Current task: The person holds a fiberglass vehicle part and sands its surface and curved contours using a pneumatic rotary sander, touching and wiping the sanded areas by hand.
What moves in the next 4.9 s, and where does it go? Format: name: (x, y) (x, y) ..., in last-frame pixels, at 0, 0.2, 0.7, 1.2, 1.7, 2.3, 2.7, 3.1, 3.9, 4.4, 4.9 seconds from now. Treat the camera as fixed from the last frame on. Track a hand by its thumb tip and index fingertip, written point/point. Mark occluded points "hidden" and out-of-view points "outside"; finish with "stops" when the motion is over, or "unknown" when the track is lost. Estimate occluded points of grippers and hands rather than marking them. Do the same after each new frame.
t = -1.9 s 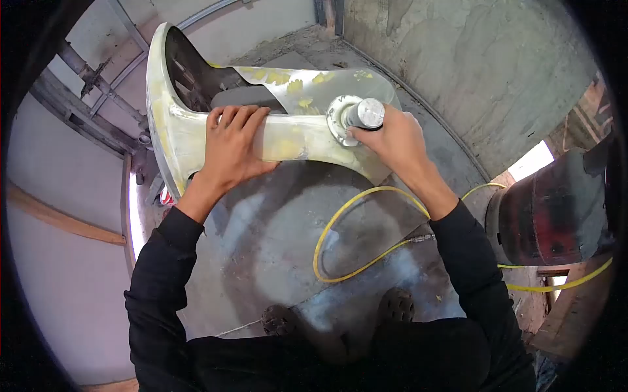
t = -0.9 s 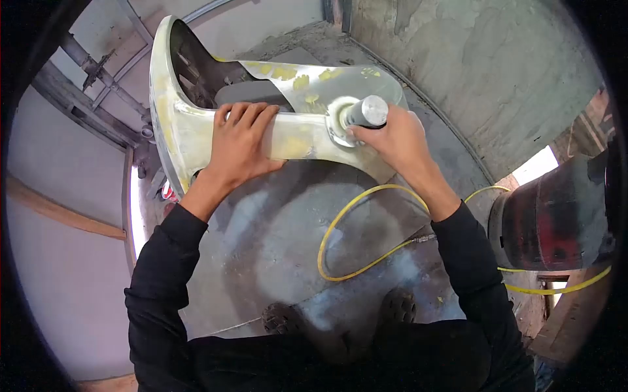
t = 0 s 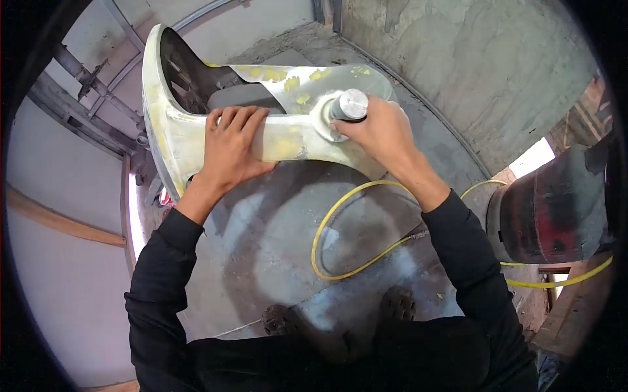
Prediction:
pneumatic rotary sander: (342, 110) (362, 115) (368, 120) (379, 125) (348, 103) (352, 104) (346, 103) (359, 107) (374, 160) stops
white fiberglass vehicle body part: (268, 122) (270, 121) (271, 120) (274, 118) (271, 118) (270, 119) (271, 118) (271, 118) (286, 133) stops
left hand: (267, 160)/(265, 110) (268, 158)/(266, 108) (264, 158)/(264, 108) (263, 153)/(261, 107) (262, 158)/(264, 109) (264, 155)/(263, 107) (266, 155)/(265, 106) (267, 154)/(265, 106) (294, 189)/(296, 150) (299, 181)/(298, 148) (301, 180)/(297, 147)
right hand: (336, 126)/(352, 113) (352, 129)/(366, 115) (358, 135)/(372, 122) (371, 137)/(385, 124) (339, 119)/(358, 99) (338, 118)/(358, 95) (331, 118)/(351, 94) (346, 121)/(363, 101) (362, 170)/(370, 162) (361, 167)/(366, 165) (357, 170)/(365, 162)

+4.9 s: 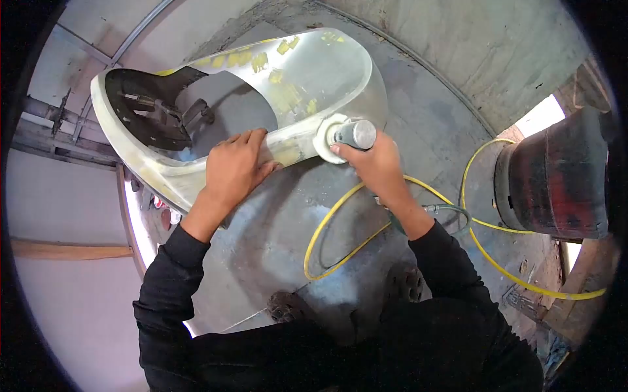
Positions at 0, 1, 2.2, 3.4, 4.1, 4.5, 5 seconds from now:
pneumatic rotary sander: (349, 135) (327, 141) (351, 130) (381, 120) (389, 118) (386, 116) (409, 107)
left hand: (274, 167)/(263, 132) (271, 166)/(263, 132) (270, 167)/(263, 131) (282, 182)/(297, 128) (280, 181)/(266, 129) (307, 159)/(306, 112) (316, 163)/(330, 118)
right hand: (332, 148)/(344, 136) (312, 156)/(325, 140) (337, 143)/(346, 131) (368, 131)/(375, 124) (377, 126)/(386, 124) (372, 124)/(382, 121) (396, 114)/(403, 112)

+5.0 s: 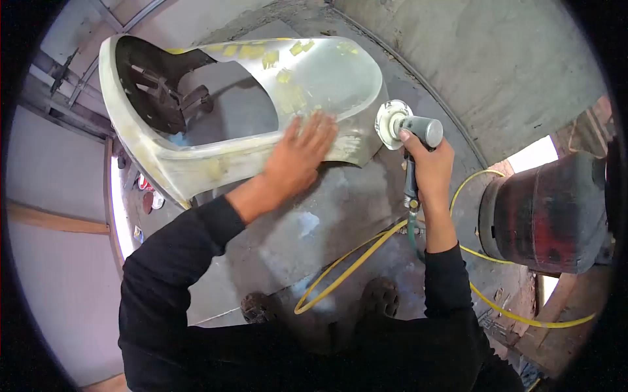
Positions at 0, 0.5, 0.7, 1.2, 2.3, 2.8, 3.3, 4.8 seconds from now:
pneumatic rotary sander: (415, 129) (420, 134) (430, 136) (430, 136) (372, 138) (359, 142) (353, 151) (379, 139)
left hand: (313, 170)/(335, 126) (343, 164)/(369, 137) (343, 155)/(365, 121) (349, 156)/(365, 119) (222, 174)/(203, 127) (242, 192)/(238, 148) (238, 204)/(242, 162) (224, 192)/(237, 132)
right hand: (402, 133)/(408, 133) (408, 139)/(412, 135) (419, 139)/(422, 136) (419, 140)/(422, 136) (359, 151)/(366, 140) (346, 155)/(356, 142) (341, 163)/(351, 149) (370, 152)/(383, 138)

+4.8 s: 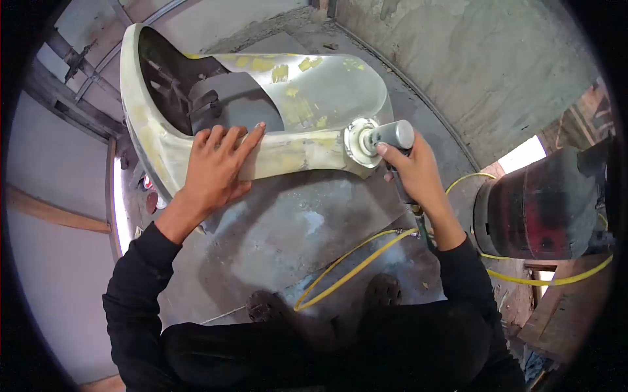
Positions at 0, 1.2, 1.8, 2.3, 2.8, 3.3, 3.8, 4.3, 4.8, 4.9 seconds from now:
pneumatic rotary sander: (385, 137) (356, 167) (357, 166) (359, 163) (356, 168) (358, 162) (360, 161) (362, 159) (360, 161) (354, 162)
left hand: (243, 183)/(262, 126) (277, 192)/(291, 147) (276, 191)/(291, 146) (277, 190)/(292, 145) (277, 192)/(291, 143) (278, 190)/(291, 144) (277, 192)/(290, 142) stops
right hand: (378, 147)/(387, 137) (348, 177)/(360, 163) (348, 176)/(361, 161) (349, 173)/(362, 159) (347, 179)/(360, 162) (348, 172)/(362, 159) (348, 171)/(361, 159) (350, 168)/(359, 158) (348, 170)/(358, 161) (342, 171)/(354, 162)

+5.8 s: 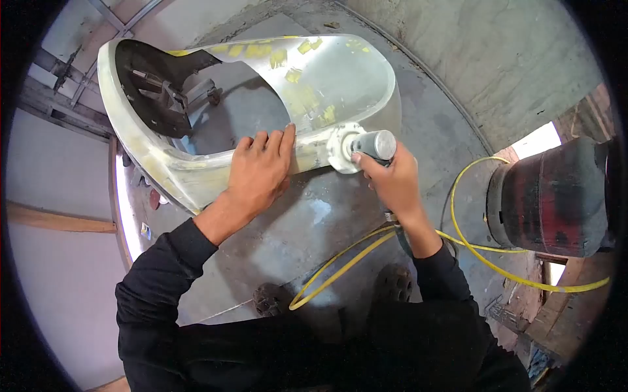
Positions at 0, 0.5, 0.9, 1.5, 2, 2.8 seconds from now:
pneumatic rotary sander: (367, 145) (364, 144) (360, 149) (356, 147) (353, 149) (362, 146)

